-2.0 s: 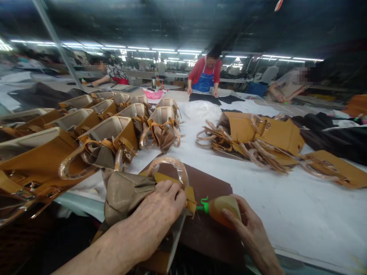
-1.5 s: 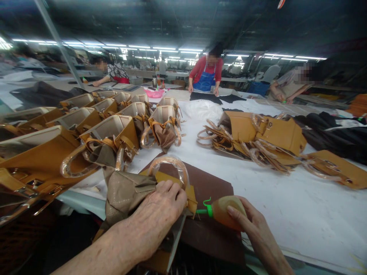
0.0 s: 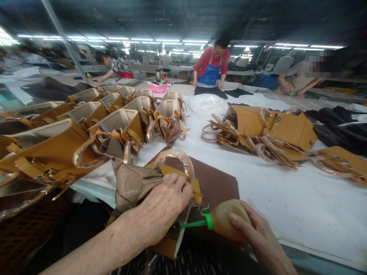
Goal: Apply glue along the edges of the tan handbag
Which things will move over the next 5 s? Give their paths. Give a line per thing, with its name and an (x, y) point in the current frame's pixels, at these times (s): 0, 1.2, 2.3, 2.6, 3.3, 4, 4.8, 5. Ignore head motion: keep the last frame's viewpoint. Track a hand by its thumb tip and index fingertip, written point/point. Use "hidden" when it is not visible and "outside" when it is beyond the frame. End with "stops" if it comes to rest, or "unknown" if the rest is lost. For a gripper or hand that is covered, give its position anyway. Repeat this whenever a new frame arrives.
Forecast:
glue squeeze bottle with green nozzle: (228, 219) (232, 233) (232, 241) hidden hidden (227, 213) (236, 226) (236, 238)
right hand: (232, 211)/(228, 208) (234, 223)/(227, 220) (236, 231)/(231, 224) unknown

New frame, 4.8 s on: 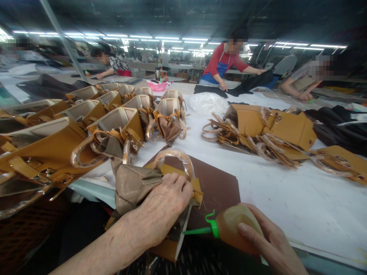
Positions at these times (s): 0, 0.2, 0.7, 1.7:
tan handbag with brown lining: (158, 204) (157, 205) (157, 205) (156, 185)
glue squeeze bottle with green nozzle: (237, 227) (238, 239) (241, 234) (229, 197)
left hand: (165, 216)/(186, 197) (170, 212)/(187, 197) (167, 216)/(187, 196) (176, 183)/(187, 178)
right hand: (241, 219)/(237, 211) (243, 230)/(238, 220) (244, 230)/(242, 212) (232, 199)/(237, 187)

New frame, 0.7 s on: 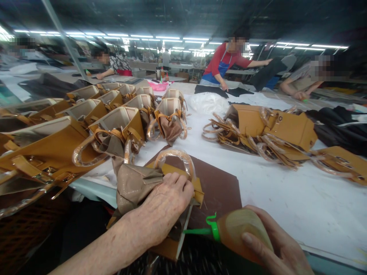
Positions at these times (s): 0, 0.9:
tan handbag with brown lining: (158, 204) (157, 184)
glue squeeze bottle with green nozzle: (242, 234) (229, 197)
left hand: (168, 215)/(188, 195) (177, 182)/(188, 178)
right hand: (245, 230)/(243, 211) (233, 198)/(238, 187)

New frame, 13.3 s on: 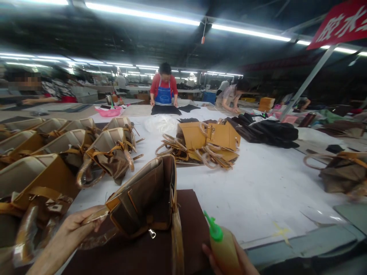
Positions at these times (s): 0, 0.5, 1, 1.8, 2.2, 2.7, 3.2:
tan handbag with brown lining: hidden hidden (166, 199) (162, 201) (160, 197) (157, 217) (134, 220)
glue squeeze bottle with green nozzle: hidden hidden (268, 191) (212, 169) (208, 168) (208, 169) (187, 175)

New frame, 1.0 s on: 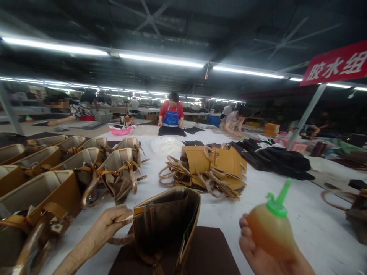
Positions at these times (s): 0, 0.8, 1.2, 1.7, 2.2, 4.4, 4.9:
tan handbag with brown lining: (166, 229) (163, 229) (161, 225) (156, 249) (134, 248) (140, 230) (148, 244)
glue squeeze bottle with green nozzle: (272, 229) (213, 198) (209, 197) (208, 198) (189, 203) hidden hidden
left hand: (134, 218)/(125, 230) (179, 260)/(198, 246) (175, 238)/(179, 242) outside outside/(101, 258) (148, 192)/(145, 194) (158, 216)/(162, 217)
right hand: (270, 225)/(254, 216) (220, 191)/(205, 191) (217, 189)/(204, 189) (216, 189)/(203, 188) (196, 191)/(184, 193) unknown

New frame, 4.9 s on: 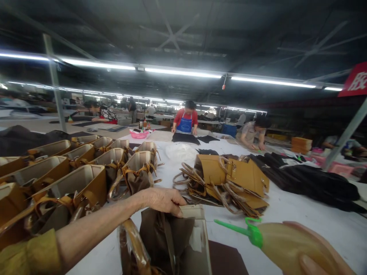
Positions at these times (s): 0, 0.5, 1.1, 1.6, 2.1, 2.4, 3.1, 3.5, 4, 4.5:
tan handbag with brown lining: (169, 243) (167, 252) (162, 254) (162, 256) (162, 258) (161, 260) (163, 261) (164, 249) (169, 241) (168, 245)
glue squeeze bottle with green nozzle: hidden hidden (255, 235) (255, 241) (258, 248) (261, 267) (266, 272) (283, 258) (261, 237) (260, 240)
left hand: (179, 218)/(182, 220) (176, 231)/(179, 236) (172, 233)/(177, 238) (174, 235)/(178, 239) (174, 237)/(179, 240) (175, 236)/(178, 239) (177, 236)/(179, 239) (180, 220)/(182, 224) (178, 207)/(185, 214) (176, 207)/(183, 214)

